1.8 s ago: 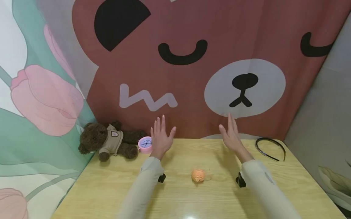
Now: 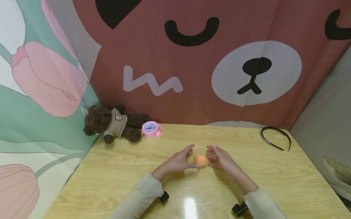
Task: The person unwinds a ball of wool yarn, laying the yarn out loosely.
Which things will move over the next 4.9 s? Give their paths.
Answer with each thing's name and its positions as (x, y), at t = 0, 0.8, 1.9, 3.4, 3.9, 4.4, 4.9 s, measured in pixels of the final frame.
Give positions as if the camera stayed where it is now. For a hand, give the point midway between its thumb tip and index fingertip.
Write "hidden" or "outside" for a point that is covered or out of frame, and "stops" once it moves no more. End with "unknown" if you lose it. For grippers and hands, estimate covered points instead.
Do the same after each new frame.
orange ball of yarn: (201, 161) (197, 164) (205, 142) (193, 137) (188, 133) (183, 134) (183, 139)
left hand: (198, 154) (200, 165) (210, 143) (197, 133) (190, 131) (183, 130) (185, 131)
right hand: (212, 146) (204, 150) (212, 142) (230, 135) (237, 133) stops

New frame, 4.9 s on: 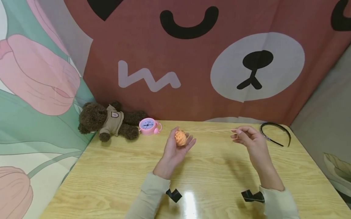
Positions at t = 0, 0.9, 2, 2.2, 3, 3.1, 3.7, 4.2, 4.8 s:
orange ball of yarn: (180, 138) (194, 142) (198, 145) (199, 145) (200, 146) (199, 145) (191, 140) (187, 136) (179, 133)
left hand: (183, 129) (203, 139) (206, 140) (208, 141) (209, 141) (208, 141) (198, 134) (193, 132) (185, 129)
right hand: (238, 131) (254, 122) (213, 143) (211, 144) (214, 143) (216, 141) (226, 137) (234, 132) (241, 130)

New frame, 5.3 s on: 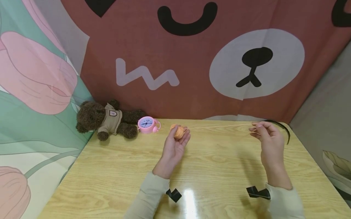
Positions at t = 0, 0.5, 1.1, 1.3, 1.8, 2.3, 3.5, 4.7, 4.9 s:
orange ball of yarn: (178, 132) (177, 132) (188, 134) (191, 134) (192, 138) (193, 140) (175, 132) (188, 136) (189, 136)
left hand: (180, 126) (177, 125) (188, 127) (193, 128) (193, 130) (195, 132) (176, 124) (190, 129) (191, 128)
right hand: (257, 124) (286, 126) (240, 124) (214, 135) (215, 138) (230, 130) (275, 125) (219, 137) (225, 133)

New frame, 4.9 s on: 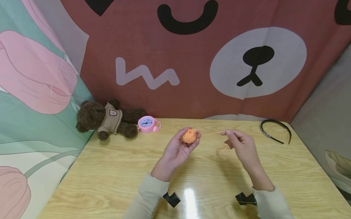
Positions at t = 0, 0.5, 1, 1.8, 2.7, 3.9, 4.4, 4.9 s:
orange ball of yarn: (189, 136) (188, 136) (184, 133) (173, 133) (171, 130) (174, 130) (187, 127) (186, 128)
left hand: (191, 128) (191, 128) (183, 124) (170, 124) (168, 123) (175, 121) (190, 120) (190, 122)
right hand: (226, 133) (241, 127) (250, 125) (274, 121) (306, 129) (210, 134) (200, 140) (228, 122)

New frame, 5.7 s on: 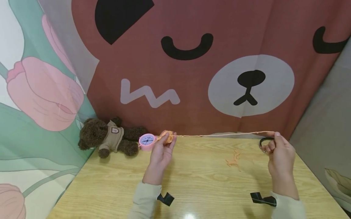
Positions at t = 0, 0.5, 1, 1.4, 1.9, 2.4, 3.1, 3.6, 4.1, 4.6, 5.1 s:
orange ball of yarn: (167, 137) (162, 137) (175, 139) (185, 142) (183, 140) (181, 139) (170, 138) (168, 139) (177, 140) (190, 146) (197, 150)
left hand: (168, 132) (163, 131) (178, 134) (185, 136) (186, 136) (181, 134) (168, 130) (168, 132) (177, 134) (192, 140) (201, 144)
right hand: (274, 133) (279, 137) (240, 138) (198, 145) (213, 144) (244, 135) (261, 132) (278, 135) (264, 138) (233, 140) (211, 147)

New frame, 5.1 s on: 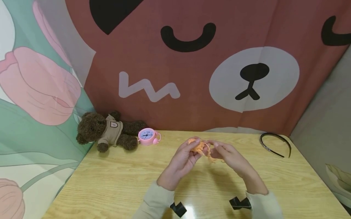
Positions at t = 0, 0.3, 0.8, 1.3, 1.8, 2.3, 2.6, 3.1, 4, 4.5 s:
orange ball of yarn: (197, 146) (192, 144) (186, 141) (175, 137) (170, 135) (175, 136) (182, 139) (188, 141) (191, 142) (193, 143)
left hand: (201, 140) (196, 138) (188, 134) (176, 129) (171, 127) (177, 128) (185, 131) (190, 134) (194, 135) (196, 136)
right hand: (212, 143) (220, 149) (248, 132) (300, 131) (321, 141) (275, 139) (263, 139) (258, 135) (226, 137) (219, 142)

